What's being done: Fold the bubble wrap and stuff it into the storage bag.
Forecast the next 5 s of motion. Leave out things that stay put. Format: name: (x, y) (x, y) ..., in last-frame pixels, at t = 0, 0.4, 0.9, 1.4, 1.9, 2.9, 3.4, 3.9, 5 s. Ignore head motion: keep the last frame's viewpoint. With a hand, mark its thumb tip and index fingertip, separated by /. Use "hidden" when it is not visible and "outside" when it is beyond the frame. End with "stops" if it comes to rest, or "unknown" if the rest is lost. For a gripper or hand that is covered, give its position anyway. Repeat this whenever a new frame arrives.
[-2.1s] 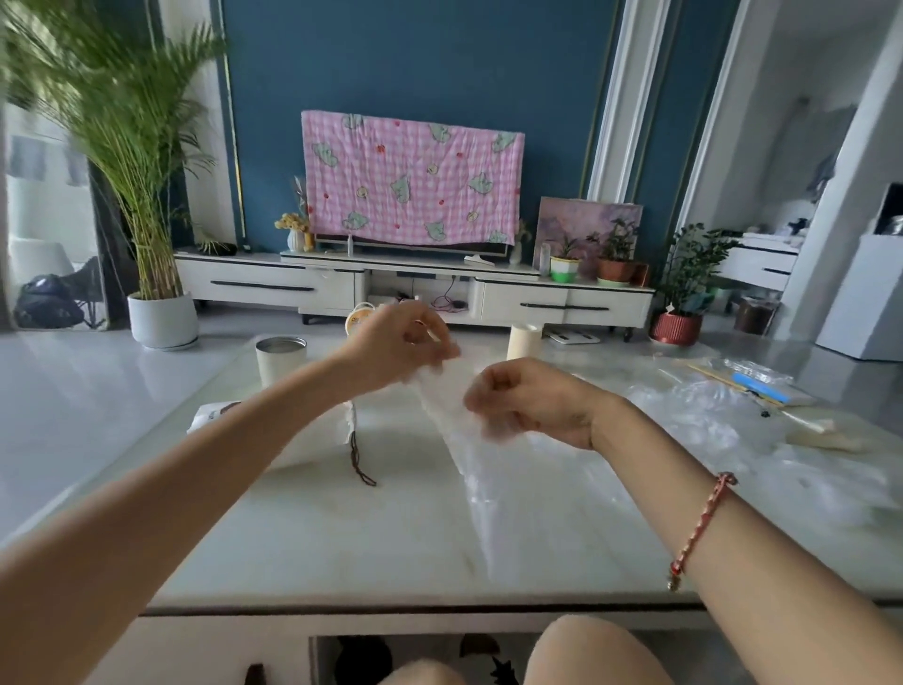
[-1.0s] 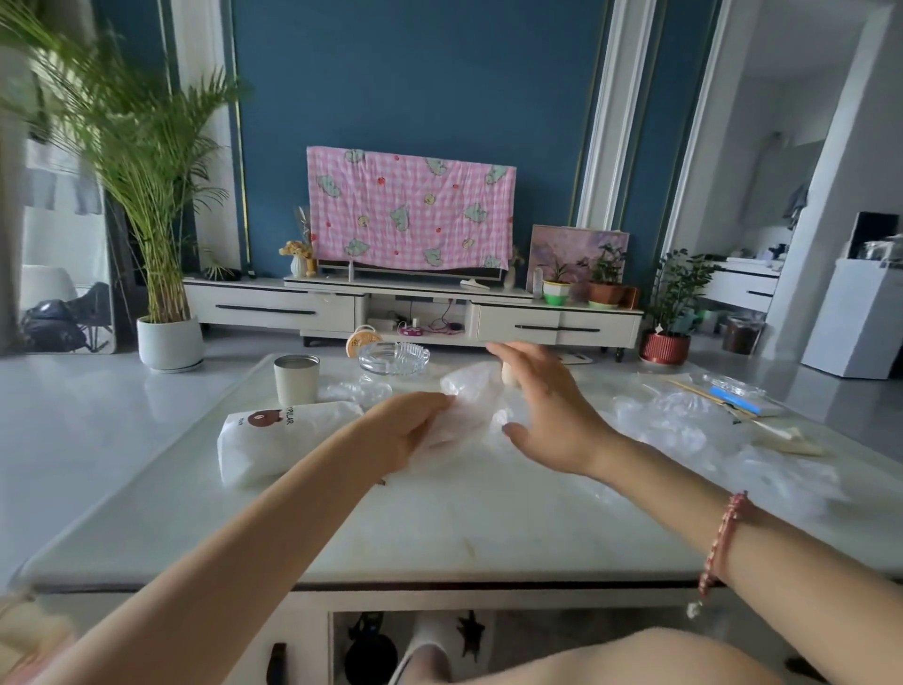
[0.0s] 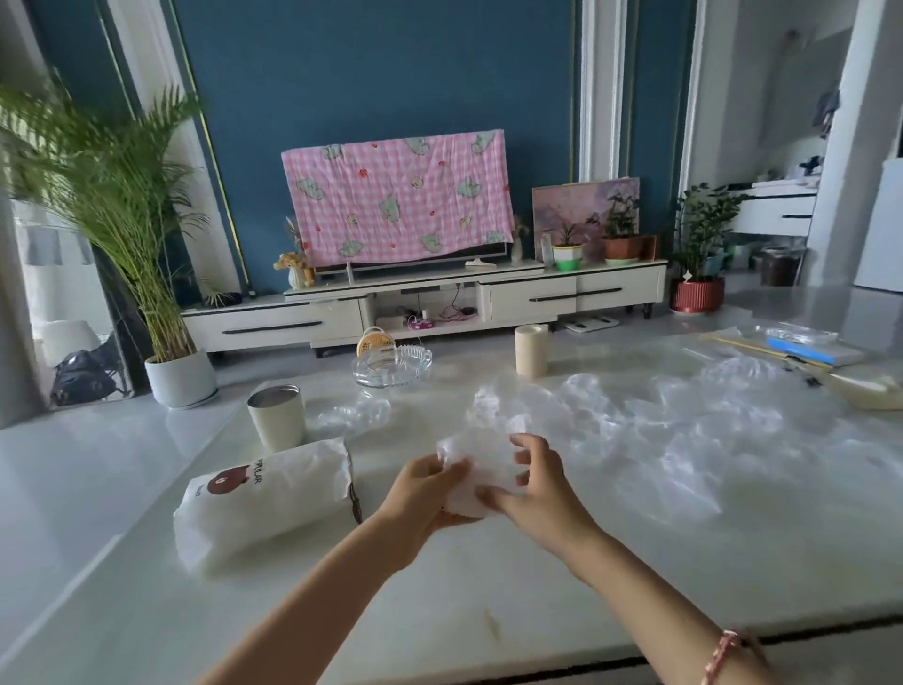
white drawstring storage bag with bear print: (265, 499) (265, 499) (265, 499) (265, 499) (265, 499) (387, 469) (294, 491) (334, 481) (334, 481)
clear plastic wrap piece: (477, 469) (447, 465) (446, 469) (442, 472) (444, 453) hidden hidden hidden hidden
clear plastic wrap piece: (511, 410) (511, 410) (511, 410) (511, 410) (511, 410) (511, 410) (511, 410) (505, 473) (490, 463)
left hand: (470, 462)/(480, 463) (442, 464)/(446, 460) (445, 467)/(438, 456) (439, 452)/(442, 447) (366, 437)/(344, 407) (466, 482)/(472, 466) (417, 459)/(393, 436) (461, 461)/(471, 460) (445, 463)/(454, 465)
right hand: (474, 488)/(497, 442) (456, 469)/(453, 461) (456, 454)/(445, 465) (435, 474)/(446, 479) (443, 453)/(441, 458) (451, 460)/(445, 448) (507, 438)/(515, 422) (518, 445)/(509, 418) (569, 410)/(565, 416)

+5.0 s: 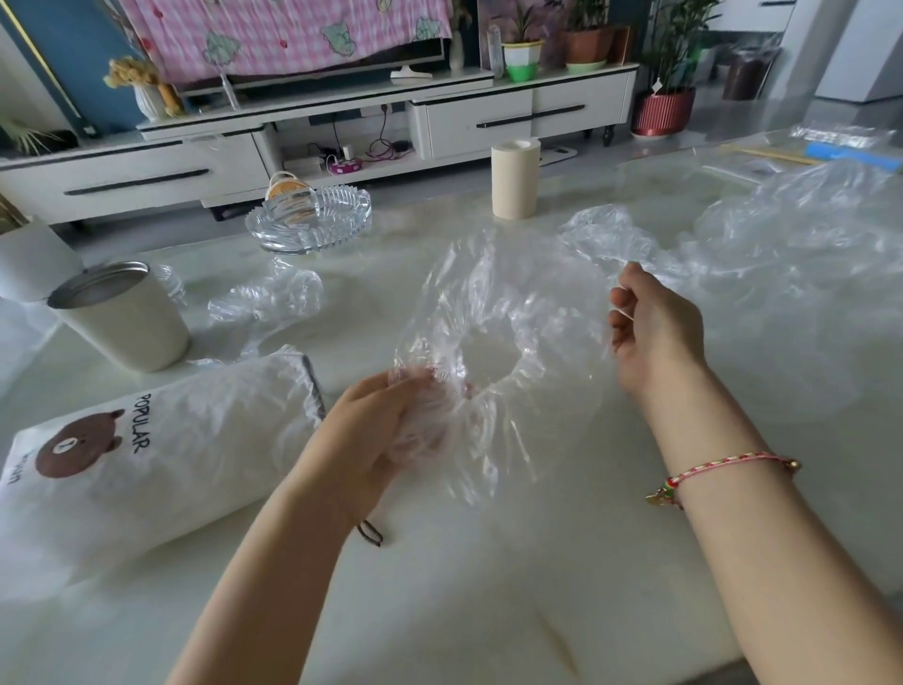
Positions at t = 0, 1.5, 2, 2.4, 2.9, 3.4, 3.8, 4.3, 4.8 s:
clear plastic wrap piece: (501, 360) (526, 411) (506, 395) (498, 405) (520, 414) (534, 425) (490, 451) (481, 449) (436, 422)
left hand: (434, 376)/(452, 379) (509, 404)/(498, 425) (454, 371)/(443, 425) (431, 391)/(401, 391) (474, 390)/(445, 397) (442, 341)/(432, 349) (453, 363)/(449, 387) (473, 390)/(488, 394) (427, 382)/(442, 381)
right hand: (622, 265)/(622, 275) (554, 418)/(556, 427) (556, 406)/(546, 394) (537, 362)/(565, 376) (522, 362)/(505, 320) (484, 388)/(487, 379) (461, 383)/(454, 370) (488, 370)/(458, 371) (431, 438)/(412, 426)

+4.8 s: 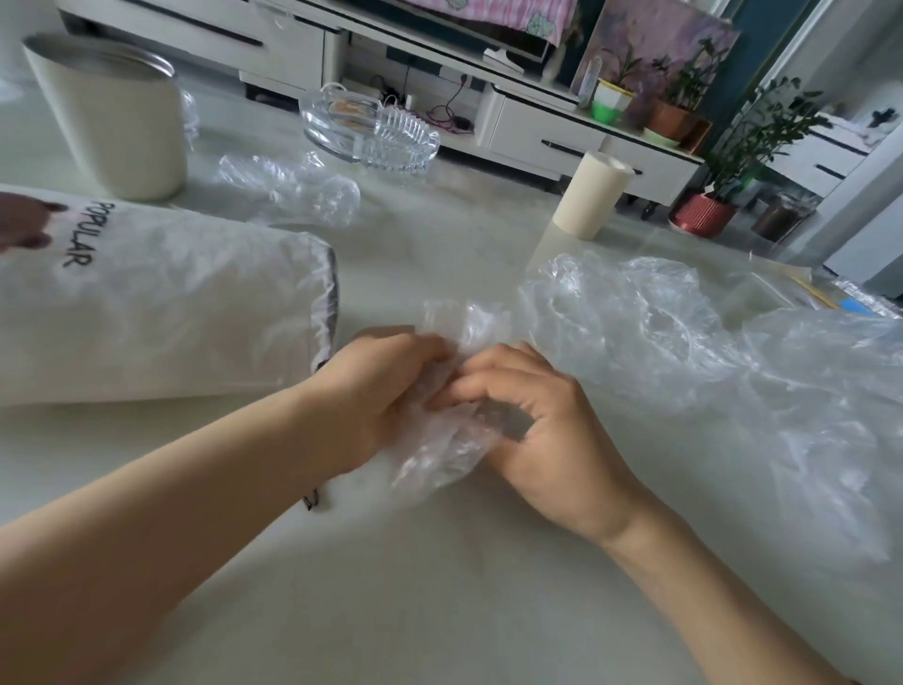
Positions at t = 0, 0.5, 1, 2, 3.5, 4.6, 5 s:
white drawstring storage bag with bear print: (155, 301) (155, 301) (155, 301) (155, 301) outside outside outside
clear plastic wrap piece: (451, 403) (469, 361) (483, 354) (504, 365) (331, 295) hidden hidden
clear plastic wrap piece: (289, 188) (289, 188) (289, 188) (289, 188) (289, 188) (289, 188) (398, 271)
left hand: (452, 353)/(468, 360) (466, 365)/(483, 356) (477, 332)/(493, 328) (472, 362)/(480, 348) (259, 271)/(248, 238) (223, 218)/(163, 166) (300, 214)/(334, 192)
right hand: (442, 418)/(428, 395) (462, 387)/(485, 419) (487, 367)/(511, 325) (545, 363)/(513, 345) (310, 299)/(302, 300) (283, 231)/(286, 246) (363, 364)/(356, 376)

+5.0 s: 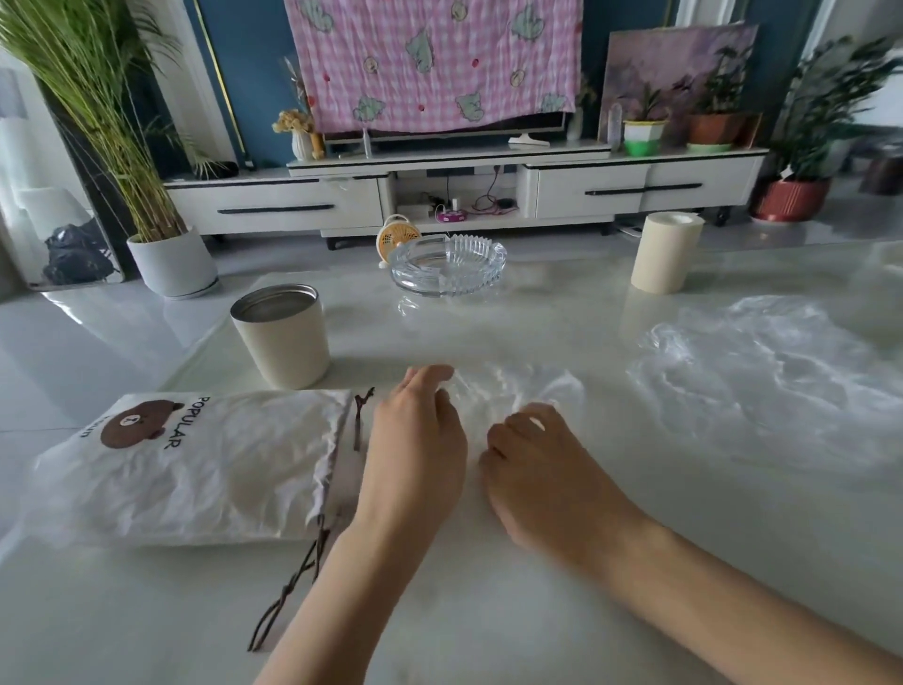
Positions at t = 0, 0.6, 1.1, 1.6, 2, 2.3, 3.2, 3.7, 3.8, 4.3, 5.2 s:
clear plastic wrap piece: (515, 395) (563, 448) (584, 450) (572, 480) (590, 508) (580, 523) (575, 485) (594, 482) (596, 481) (582, 466) (568, 456)
left hand: (436, 385)/(454, 355) (558, 520)/(549, 457) (512, 401)/(514, 431) (589, 476)/(576, 421) (594, 500)/(550, 422) (651, 505)/(602, 438) (607, 471)/(582, 418) (643, 536)/(564, 419) (618, 512)/(572, 425) (558, 470)/(555, 466) (511, 411)/(503, 439)
right hand: (516, 498)/(512, 510) (629, 456)/(622, 457) (671, 411)/(670, 429) (589, 492)/(561, 436) (616, 546)/(588, 455) (625, 480)/(630, 491) (588, 494)/(556, 434) (612, 526)/(595, 459) (633, 584)/(615, 510) (631, 501)/(620, 469) (650, 434)/(681, 461)

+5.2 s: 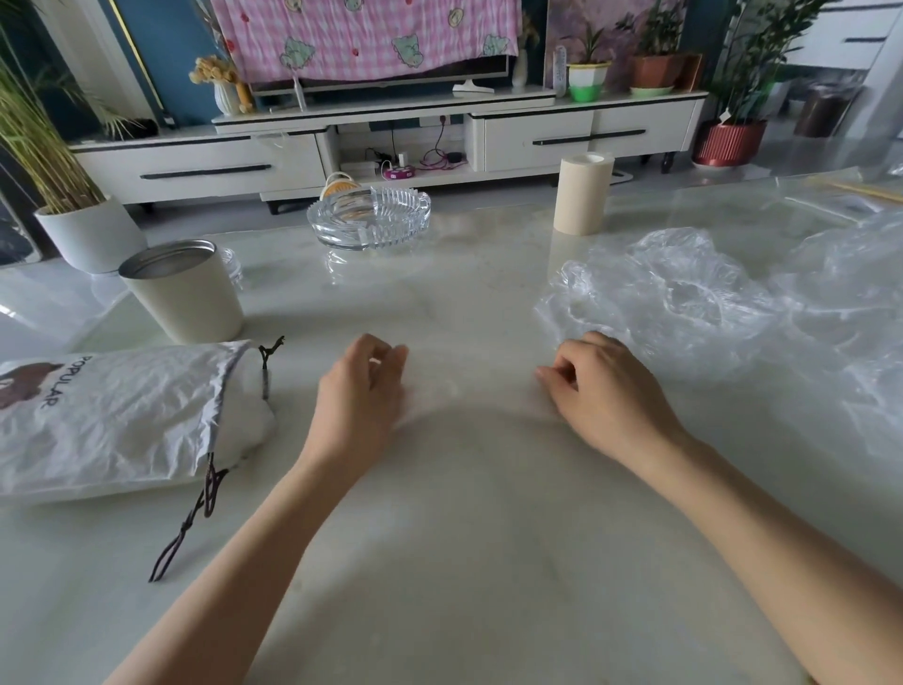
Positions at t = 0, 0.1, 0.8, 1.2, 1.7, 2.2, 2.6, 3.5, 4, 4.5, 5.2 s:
white drawstring storage bag with bear print: (120, 419) (120, 419) (120, 419) (120, 419) (120, 419) (120, 419) (120, 419) (120, 419) (120, 419) (120, 419) (103, 412)
clear plastic wrap piece: (468, 388) (471, 392) (518, 444) (525, 475) (477, 434) (441, 399) (474, 405) (490, 395) (481, 401) (464, 427) (485, 387)
left hand: (405, 348)/(397, 375) (415, 349)/(410, 373) (476, 363)/(482, 388) (461, 395)/(483, 392) (465, 402)/(488, 412) (441, 390)/(455, 399) (494, 368)/(488, 395) (458, 376)/(480, 381) (455, 385)/(455, 360) (469, 390)/(482, 385) (217, 393)/(178, 345)
right hand: (537, 361)/(561, 381) (522, 353)/(534, 349) (483, 389)/(488, 395) (494, 397)/(492, 389) (533, 390)/(498, 346) (441, 439)/(439, 434) (463, 399)/(498, 433) (489, 397)/(473, 380) (507, 382)/(487, 389) (450, 438)/(469, 429) (478, 394)/(491, 381)

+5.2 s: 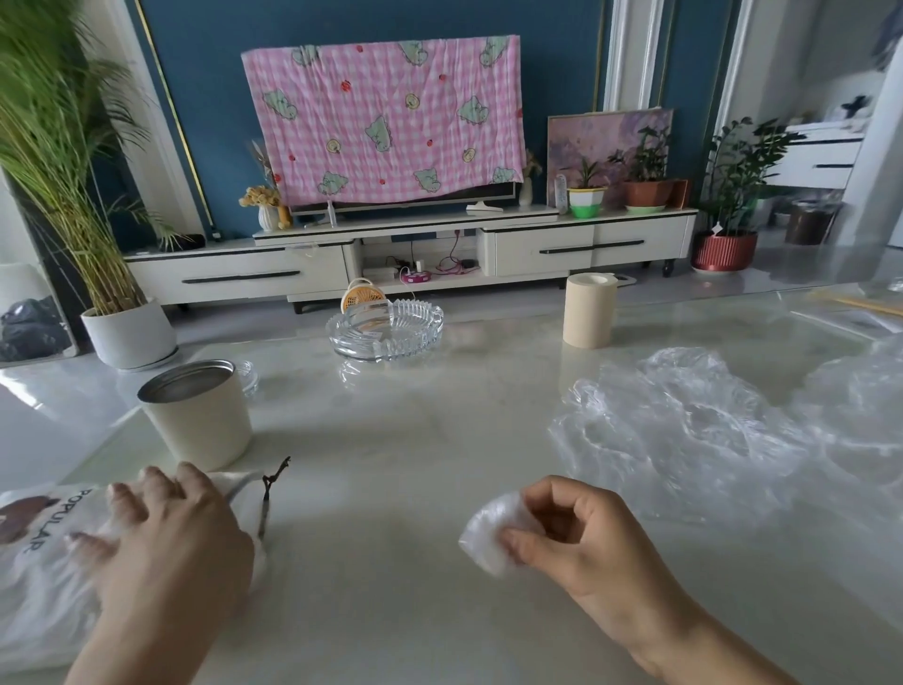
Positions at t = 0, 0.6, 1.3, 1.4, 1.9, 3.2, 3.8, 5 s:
white drawstring storage bag with bear print: (85, 565) (378, 532) (305, 524) (259, 520) (214, 549) stops
clear plastic wrap piece: (607, 438) (607, 438) (607, 438) (626, 434) (537, 572) (505, 573) (522, 550) (574, 631)
left hand: (211, 528)/(180, 472) (505, 520)/(487, 467) (431, 558)/(422, 488) (377, 557)/(367, 493) (482, 512)/(492, 482) (474, 553)/(475, 557) (461, 538)/(460, 556) (497, 516)/(474, 563)
right hand: (490, 542)/(503, 527) (466, 553)/(490, 551) (597, 485)/(595, 431) (606, 469)/(599, 461) (524, 619)/(514, 620) (552, 682)/(537, 616) (552, 558)/(600, 566) (547, 492)/(546, 452)

